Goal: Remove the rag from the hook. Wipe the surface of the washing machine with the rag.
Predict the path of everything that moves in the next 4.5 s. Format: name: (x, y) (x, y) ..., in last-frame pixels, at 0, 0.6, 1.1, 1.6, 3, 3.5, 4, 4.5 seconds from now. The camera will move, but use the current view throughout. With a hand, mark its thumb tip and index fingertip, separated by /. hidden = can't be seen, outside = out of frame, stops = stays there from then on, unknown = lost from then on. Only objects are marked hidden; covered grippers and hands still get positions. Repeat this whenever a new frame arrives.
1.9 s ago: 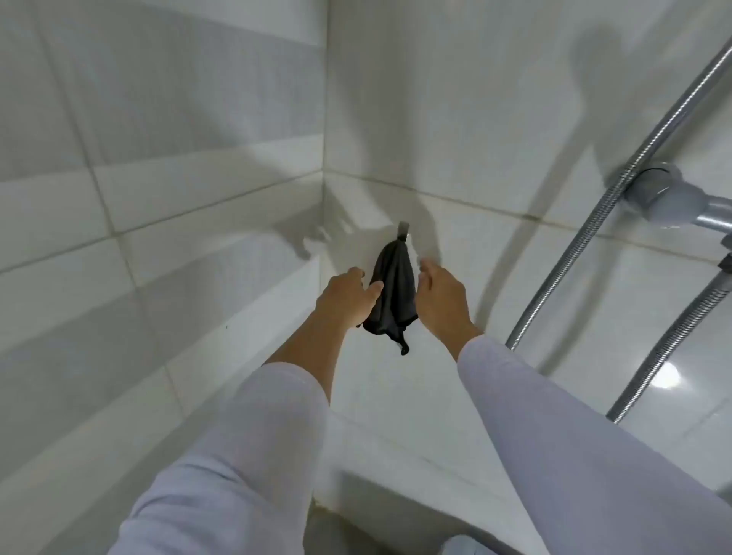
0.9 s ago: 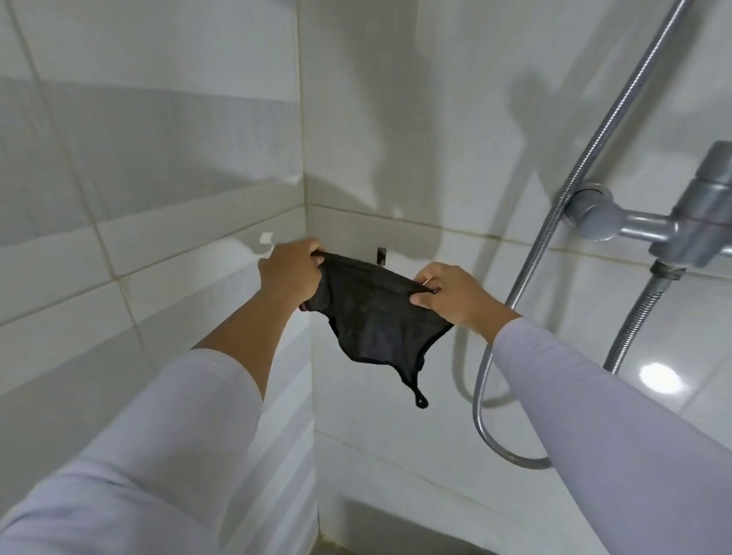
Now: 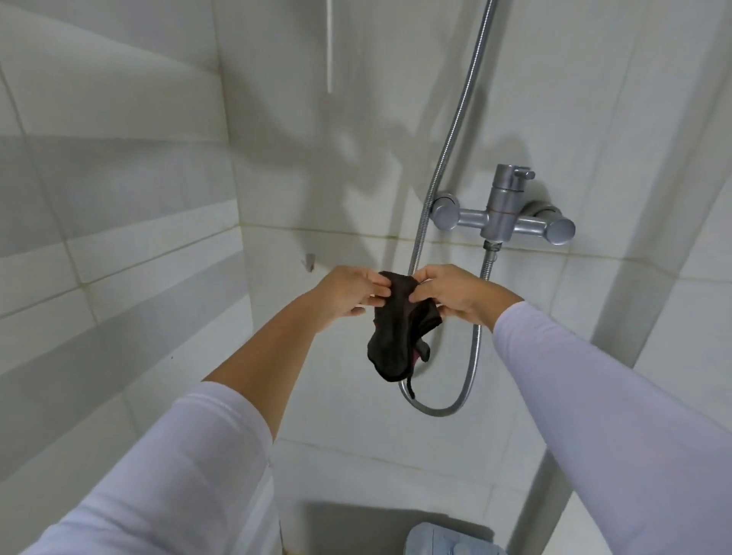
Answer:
dark cloth rag: (399, 324) (504, 368) (552, 423) (542, 478) outside (510, 552) (499, 554) outside
left hand: (379, 290)/(391, 284) (502, 371)/(492, 384) (539, 412)/(548, 415) (526, 474)/(537, 468) outside/(469, 554) outside/(461, 532) outside/(459, 533) outside/(460, 533)
right hand: (410, 301)/(406, 289) (537, 341)/(519, 329) (587, 417)/(567, 409) (546, 481)/(543, 474) outside outside/(514, 542) outside/(495, 541) outside

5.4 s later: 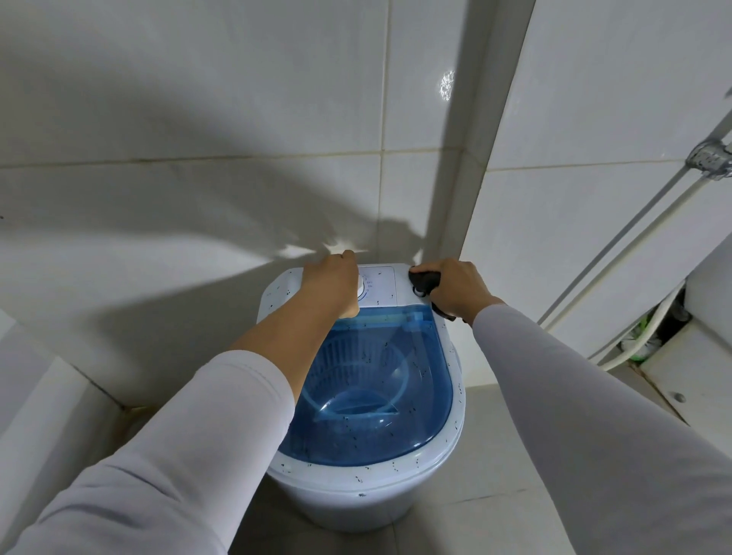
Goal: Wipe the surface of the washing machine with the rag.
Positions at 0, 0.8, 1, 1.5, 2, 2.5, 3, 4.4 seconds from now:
dark cloth rag: (426, 283) (443, 320) (447, 332) (455, 361) (476, 368) (457, 381) (456, 445) (326, 486)
left hand: (343, 298)/(342, 263) (353, 312)/(329, 249) (350, 329)/(326, 258) (347, 378)/(329, 285) (348, 378)/(325, 291) (345, 376)/(321, 294) (330, 430)/(300, 327) (333, 438)/(304, 327)
right hand: (438, 286)/(412, 271) (456, 323)/(429, 309) (459, 335)/(433, 322) (463, 367)/(441, 351) (499, 371)/(453, 355) (472, 387)/(440, 371) (473, 450)/(440, 425) (330, 505)/(320, 462)

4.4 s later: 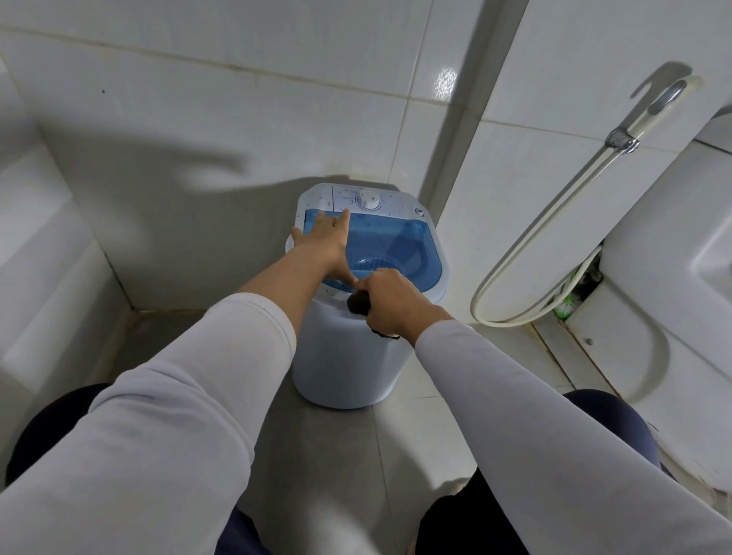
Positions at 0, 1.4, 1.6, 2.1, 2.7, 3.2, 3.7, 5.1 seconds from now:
dark cloth rag: (360, 302) (351, 280) (347, 278) (323, 271) (303, 253) (303, 250) (299, 235) (309, 213)
left hand: (361, 283)/(345, 208) (367, 299)/(277, 272) (367, 300)/(278, 270) (365, 302)/(280, 269) (364, 301)/(282, 271) (317, 270)/(244, 231) (317, 275)/(252, 228) (315, 241)/(259, 206)
right hand: (364, 309)/(355, 291) (375, 283)/(350, 296) (370, 284)/(347, 299) (341, 268)/(320, 288) (312, 242)/(285, 254) (312, 242)/(287, 256) (305, 231)/(300, 243) (322, 211)/(294, 210)

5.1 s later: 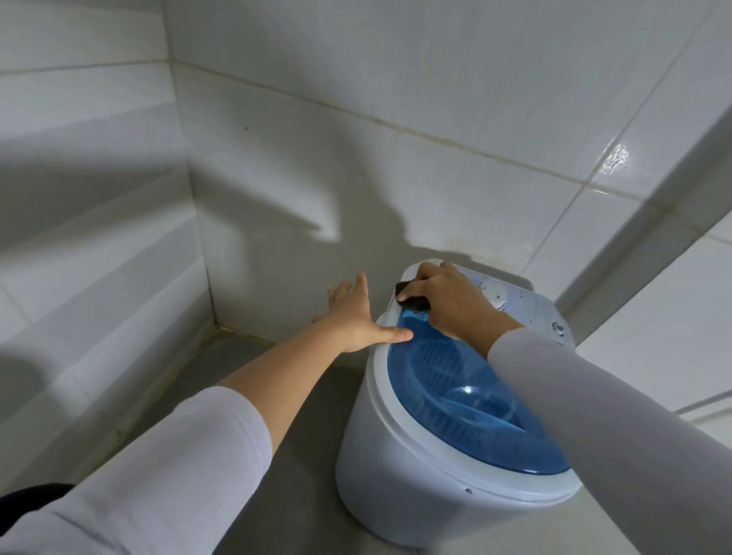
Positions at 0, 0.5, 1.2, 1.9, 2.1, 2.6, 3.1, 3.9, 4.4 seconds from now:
dark cloth rag: (412, 296) (409, 284) (424, 260) (477, 250) (466, 261) (455, 268) (459, 293) (477, 253) (473, 276)
left hand: (409, 334)/(357, 270) (409, 336)/(361, 268) (410, 337)/(364, 267) (405, 330)/(369, 257) stops
right hand: (428, 299)/(395, 288) (422, 283)/(396, 274) (441, 253)/(427, 255) (491, 247)/(467, 236) (478, 261)/(459, 252) (465, 270)/(456, 265) (474, 286)/(451, 291) (485, 254)/(467, 258) (492, 264)/(455, 280)

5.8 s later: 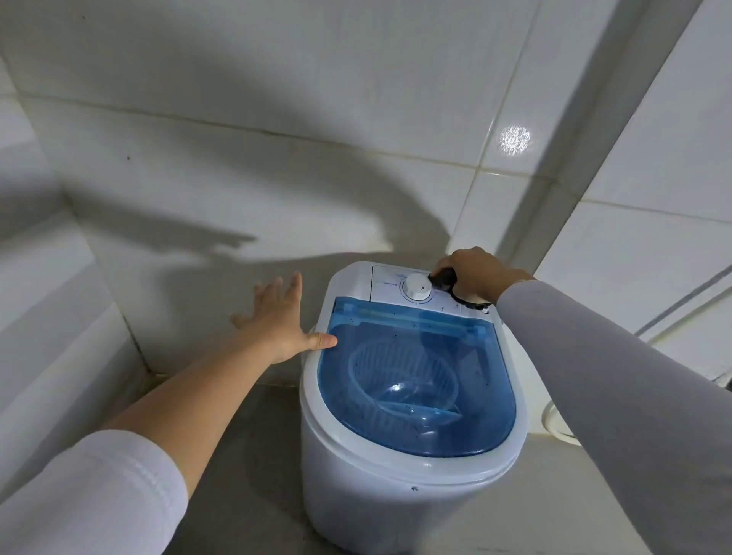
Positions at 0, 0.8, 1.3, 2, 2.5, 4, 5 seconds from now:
dark cloth rag: (446, 280) (447, 299) (422, 277) (451, 266) (356, 264) (396, 305) (431, 313)
left hand: (334, 338)/(294, 267) (336, 337)/(295, 269) (335, 336)/(296, 268) (335, 334)/(291, 268) (334, 361)/(288, 287) (329, 373)/(291, 291) (329, 372)/(289, 290)
right hand: (458, 280)/(430, 276) (462, 290)/(424, 296) (424, 274)/(413, 273) (468, 253)/(430, 257) (371, 259)/(343, 254) (422, 299)/(378, 306) (458, 313)/(416, 310)

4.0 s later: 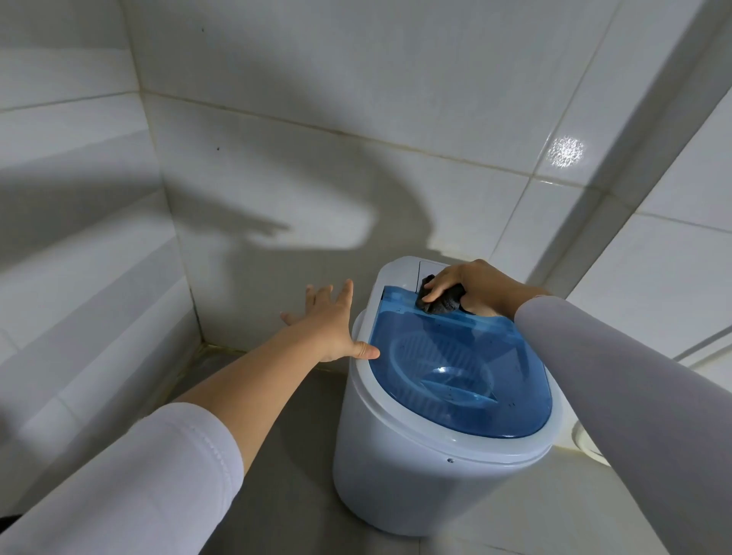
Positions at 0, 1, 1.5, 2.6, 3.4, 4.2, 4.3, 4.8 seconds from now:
dark cloth rag: (441, 298) (474, 308) (500, 317) (503, 285) (389, 305) (399, 307) (402, 307) (434, 316)
right hand: (466, 294)/(424, 297) (500, 310)/(459, 304) (526, 318)/(485, 318) (529, 286)/(485, 279) (394, 310)/(374, 310) (401, 312)/(382, 310) (405, 313)/(385, 311) (439, 323)/(417, 320)

